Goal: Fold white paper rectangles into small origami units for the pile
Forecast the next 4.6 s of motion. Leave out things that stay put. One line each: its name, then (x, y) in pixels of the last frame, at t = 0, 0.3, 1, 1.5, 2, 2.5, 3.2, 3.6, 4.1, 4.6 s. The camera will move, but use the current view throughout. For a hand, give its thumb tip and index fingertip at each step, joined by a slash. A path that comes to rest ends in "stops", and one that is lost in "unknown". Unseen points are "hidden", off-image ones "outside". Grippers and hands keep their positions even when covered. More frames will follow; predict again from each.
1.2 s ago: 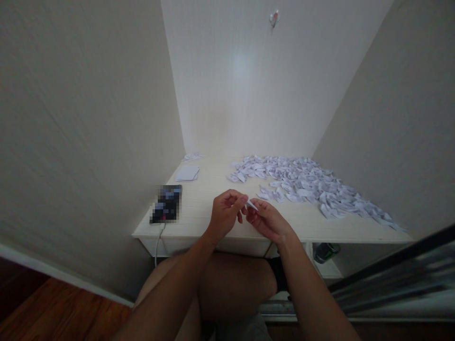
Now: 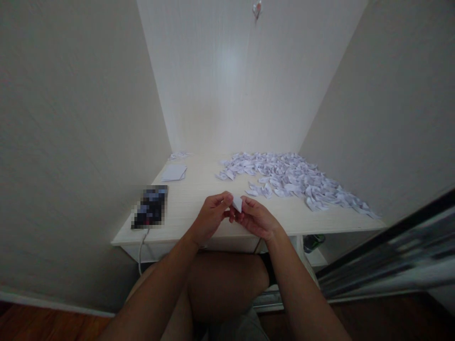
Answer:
small folded white paper: (237, 203) (236, 202) (236, 203) (230, 200) (229, 202) (228, 203) stops
left hand: (233, 195)/(236, 208) (232, 195)/(236, 209) (234, 200)/(234, 206) (234, 203)/(228, 193) (233, 203)/(229, 198) (232, 203)/(227, 196) (232, 199)/(229, 196) (230, 200)/(228, 192) (229, 199)/(229, 196) (229, 199)/(229, 196)
right hand: (241, 204)/(241, 207) (241, 203)/(241, 207) (242, 203)/(239, 195) (234, 204)/(235, 194) (232, 204)/(233, 200) (231, 206)/(232, 202) (231, 205)/(233, 202) (230, 203)/(230, 208) (230, 203)/(229, 210) (229, 202)/(227, 206)

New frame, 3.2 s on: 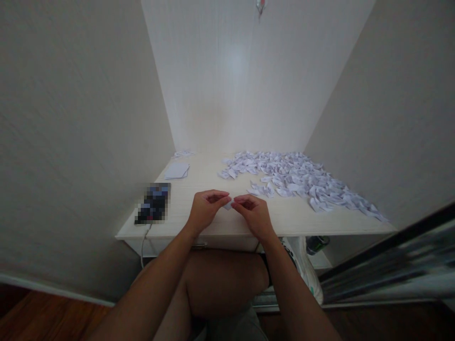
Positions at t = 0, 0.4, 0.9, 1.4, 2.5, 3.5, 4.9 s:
left hand: (232, 198)/(230, 194) (230, 198)/(229, 190) (230, 198)/(229, 195) (230, 197)/(229, 194) (235, 203)/(233, 199) (238, 205)/(236, 214) (238, 208)/(238, 196)
right hand: (232, 203)/(234, 201) (230, 201)/(230, 207) (231, 202)/(230, 209) (229, 201)/(228, 204) (241, 196)/(240, 203) (244, 194)/(241, 202) (239, 198)/(238, 205)

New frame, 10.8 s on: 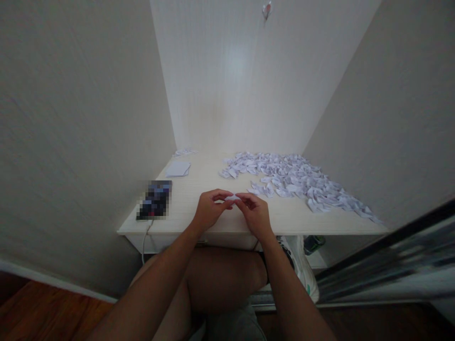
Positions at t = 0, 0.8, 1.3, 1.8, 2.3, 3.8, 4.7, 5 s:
right hand: (236, 199)/(234, 195) (237, 197)/(235, 197) (236, 197)/(234, 199) (233, 199)/(231, 201) (234, 200)/(233, 206) (240, 202)/(240, 198) (233, 199)/(234, 196) (233, 196)/(233, 194)

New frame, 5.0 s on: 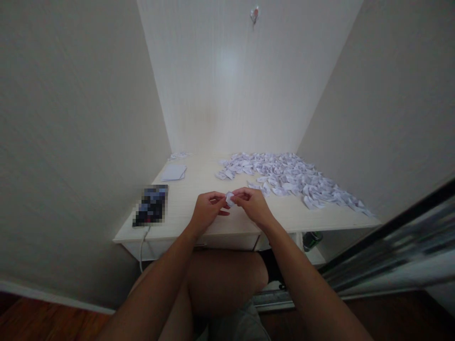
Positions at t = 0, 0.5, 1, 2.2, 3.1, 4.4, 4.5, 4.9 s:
small folded white paper: (230, 198) (227, 195) (224, 194) (221, 194) (230, 205) stops
left hand: (233, 196)/(229, 199) (230, 192)/(227, 195) (227, 193)/(224, 194) (222, 197)/(222, 194) (230, 205)/(227, 203) (230, 209)/(234, 208) stops
right hand: (230, 197)/(230, 195) (230, 193)/(226, 192) (229, 195)/(226, 188) (228, 196)/(225, 198) (232, 207)/(232, 205) (236, 208)/(235, 210) stops

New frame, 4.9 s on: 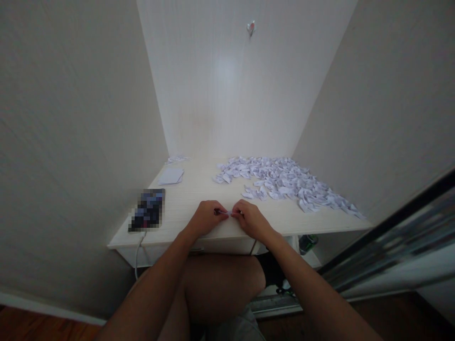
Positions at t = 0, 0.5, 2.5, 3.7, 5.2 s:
small folded white paper: (228, 212) (241, 204) hidden hidden hidden
flat white paper sheet: (171, 176) (171, 176) (169, 174) (209, 179) (223, 171)
right hand: (235, 213)/(234, 216) (247, 206)/(246, 210) (174, 171)/(172, 172) (216, 174)/(217, 173) (228, 167)/(230, 166)

